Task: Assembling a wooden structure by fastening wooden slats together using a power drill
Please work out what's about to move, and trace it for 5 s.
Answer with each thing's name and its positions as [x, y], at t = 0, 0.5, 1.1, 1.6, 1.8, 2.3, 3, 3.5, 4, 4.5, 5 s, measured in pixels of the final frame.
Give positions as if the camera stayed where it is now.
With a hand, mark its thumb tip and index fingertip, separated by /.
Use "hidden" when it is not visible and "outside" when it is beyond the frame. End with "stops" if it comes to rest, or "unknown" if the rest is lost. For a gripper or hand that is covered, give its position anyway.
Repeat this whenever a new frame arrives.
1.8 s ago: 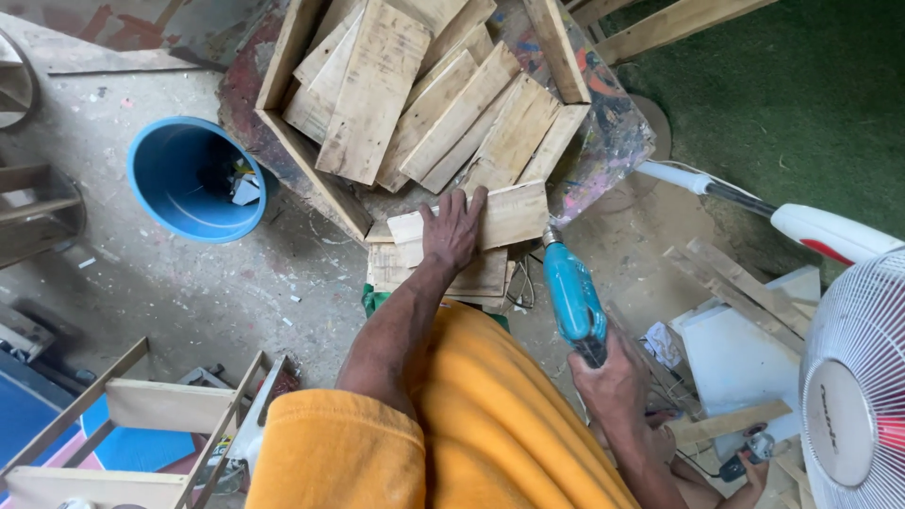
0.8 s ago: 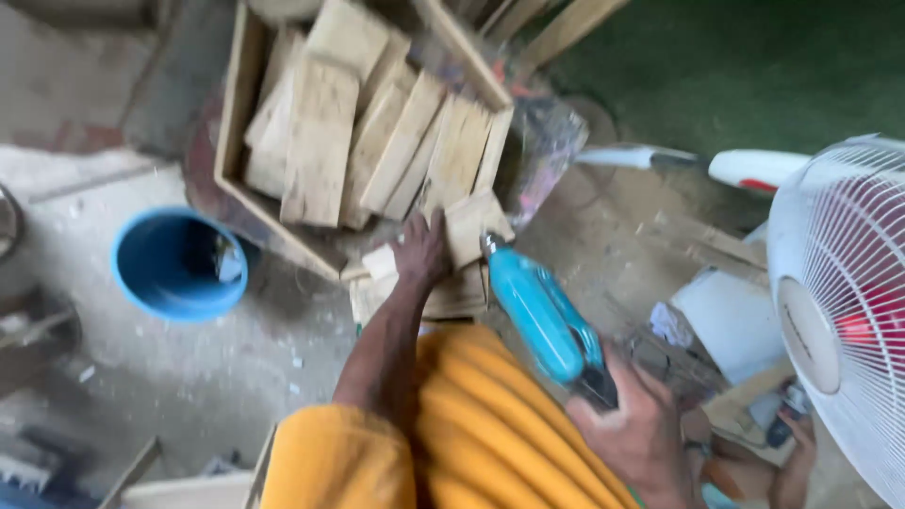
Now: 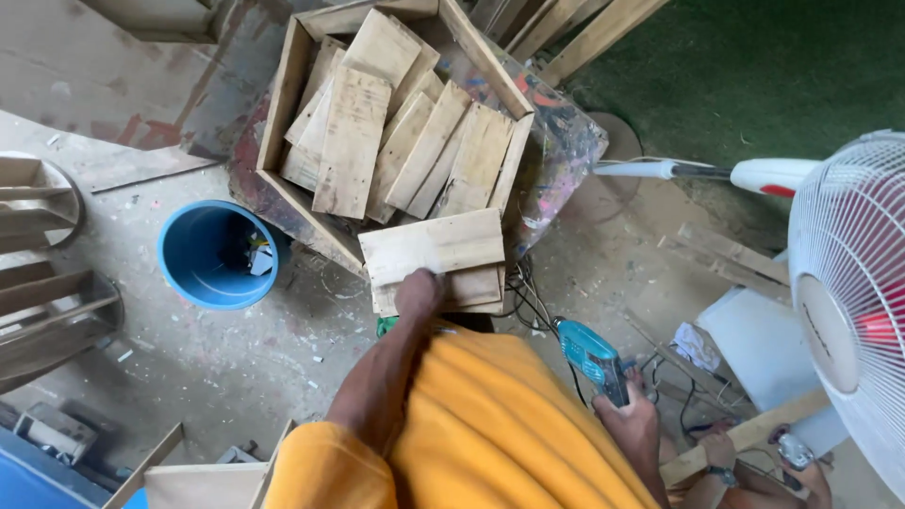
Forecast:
teal power drill: [594, 361] [600, 330] [559, 288] [546, 294] [550, 297] [553, 290] [545, 295] [548, 292] [545, 287] [537, 271] [588, 296]
pale wooden slat: [431, 246] [443, 240] [441, 236] [441, 239] [441, 237] [441, 237] [442, 237] [442, 237] [441, 236] [445, 236] [450, 237]
left hand: [434, 280]/[433, 286] [464, 259]/[466, 198] [456, 231]/[465, 199] [456, 235]/[465, 196] [455, 236]/[464, 200] [452, 238]/[463, 202] [454, 237]/[463, 203] [454, 238]/[464, 203] [453, 234]/[463, 203] [461, 228]/[466, 203] [469, 231]/[476, 205]
right hand: [600, 397]/[609, 394] [599, 377]/[610, 390] [563, 335]/[572, 337] [555, 347]/[574, 315] [557, 348]/[578, 315] [567, 343]/[579, 315] [554, 349]/[575, 309] [555, 345]/[577, 309] [557, 338]/[575, 295] [552, 322]/[559, 282] [591, 346]/[602, 349]

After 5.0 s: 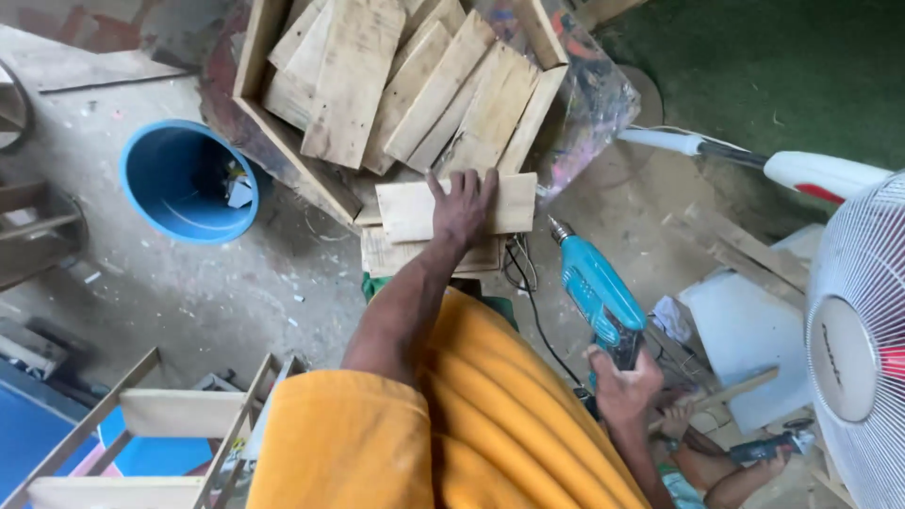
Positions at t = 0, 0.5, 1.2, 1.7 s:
teal power drill: [601, 294] [583, 263] [565, 263] [564, 238]
right hand: [597, 348]/[608, 351] [577, 313]/[581, 314] [572, 320]/[596, 281] [577, 294]/[588, 278]

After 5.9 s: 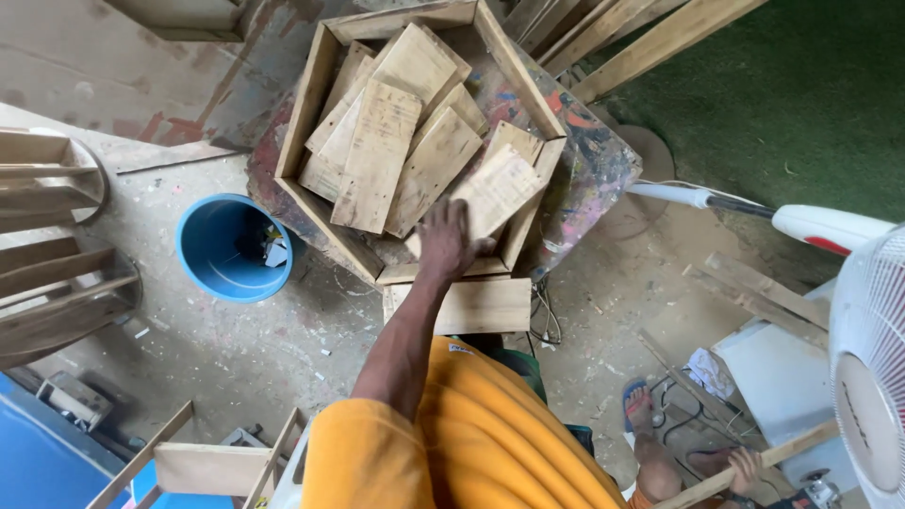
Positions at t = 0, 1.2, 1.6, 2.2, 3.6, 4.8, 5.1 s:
wooden slat with dark specks and holes: [376, 156] [376, 156] [376, 156] [467, 232] [473, 274] [470, 239] [470, 228]
left hand: [483, 240]/[464, 205] [505, 238]/[490, 223] [363, 211]/[373, 217] [419, 238]/[419, 227] [493, 279]/[510, 234] stops

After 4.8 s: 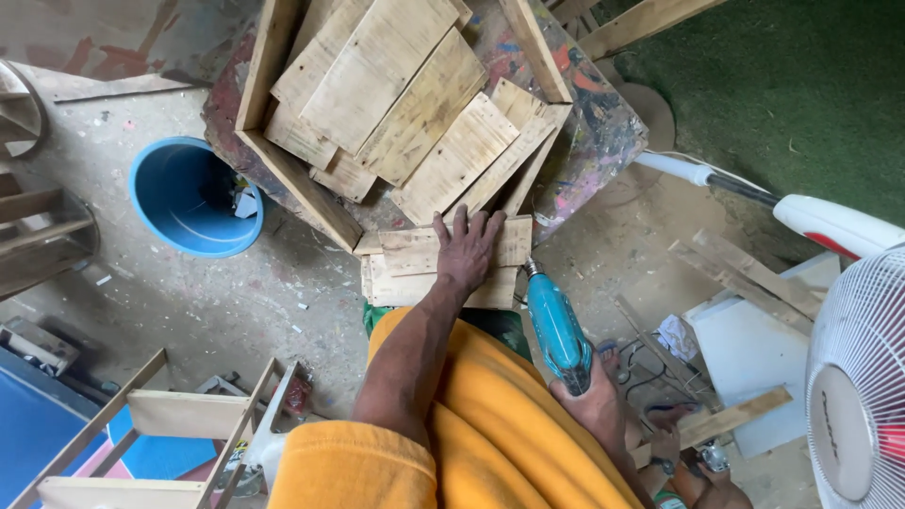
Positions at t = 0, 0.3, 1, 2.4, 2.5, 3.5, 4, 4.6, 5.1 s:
teal power drill: [559, 328] [559, 325] [558, 340] [562, 310] [563, 306] [538, 296] [592, 379] [586, 388] [587, 370]
wooden slat with dark specks and holes: [455, 246] [456, 247] [456, 250] [455, 247] [456, 246] [455, 255] [446, 272] [458, 245] [469, 258]
left hand: [475, 250]/[499, 214] [478, 249]/[500, 215] [482, 246]/[499, 214] [476, 248]/[498, 215] [476, 247]/[499, 214] [479, 261]/[498, 220] [480, 245]/[485, 234] [418, 252]/[418, 251] [466, 287]/[455, 247]
right hand: [557, 383]/[582, 348] [559, 379]/[584, 336] [567, 396]/[593, 341] [564, 369]/[585, 338] [566, 367]/[586, 334] [545, 359]/[570, 305] [594, 432]/[606, 433] [587, 427]/[595, 428] [582, 422]/[600, 418]

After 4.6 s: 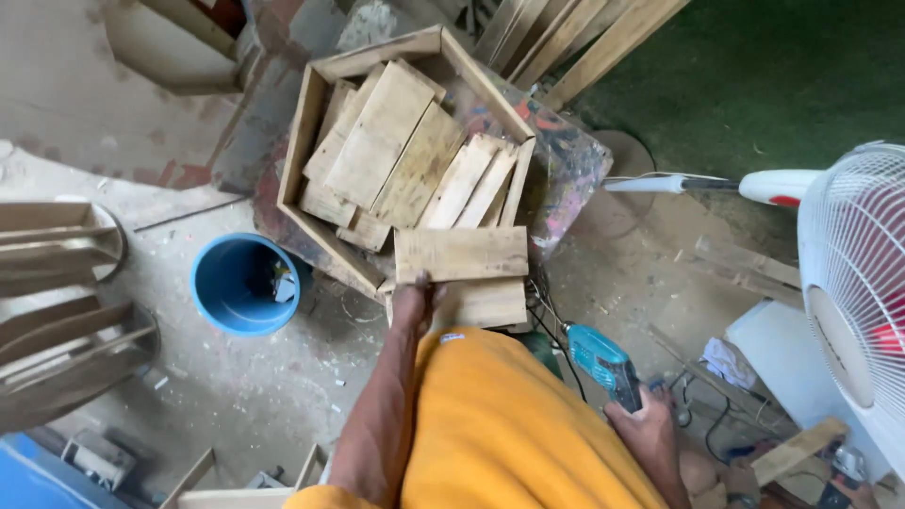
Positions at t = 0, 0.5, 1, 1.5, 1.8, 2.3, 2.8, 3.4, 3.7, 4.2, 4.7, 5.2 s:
teal power drill: [602, 363] [598, 344] [583, 309] [581, 309] [582, 317] [581, 311] [567, 314] [572, 313] [569, 305] [568, 300] [584, 289] [572, 277]
left hand: [428, 266]/[428, 266] [474, 290]/[458, 255] [480, 272]/[483, 227] [480, 273]/[481, 227] [478, 251]/[484, 226] [479, 271]/[481, 228] [476, 263]/[483, 233] stops
right hand: [611, 400]/[621, 403] [603, 393]/[622, 390] [591, 358]/[595, 360] [587, 360]/[601, 360] [583, 370]/[606, 366] [586, 359]/[600, 360] [574, 366]/[599, 321] [583, 360]/[602, 319] [578, 348]/[596, 306] [586, 351]/[597, 295] [593, 335]/[597, 325] [577, 321]/[591, 310]

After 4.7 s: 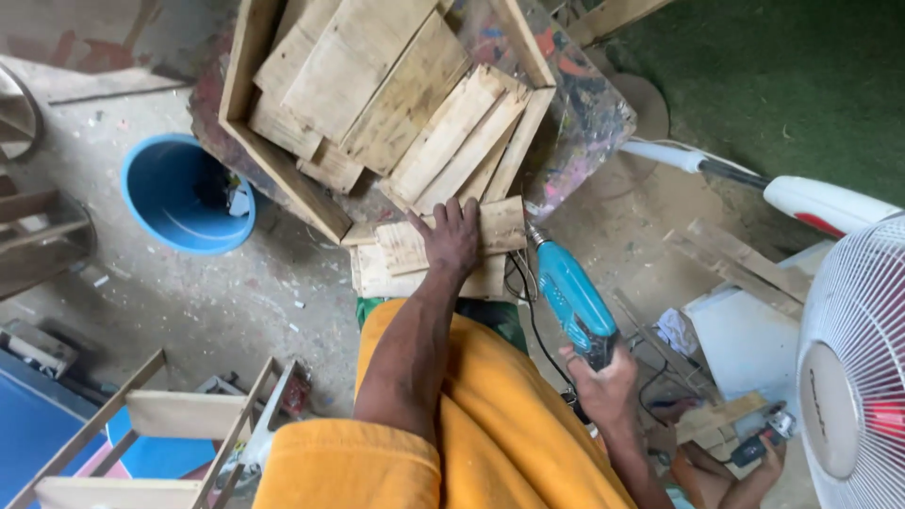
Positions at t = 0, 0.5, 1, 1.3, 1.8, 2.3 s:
teal power drill: [574, 298] [564, 282] [562, 283] [559, 283] [555, 279] [552, 261]
right hand: [573, 353]/[579, 340] [559, 333]/[576, 321] [558, 338]/[581, 321] [558, 340]/[586, 305] [556, 338]/[586, 289] [556, 313]/[579, 269]

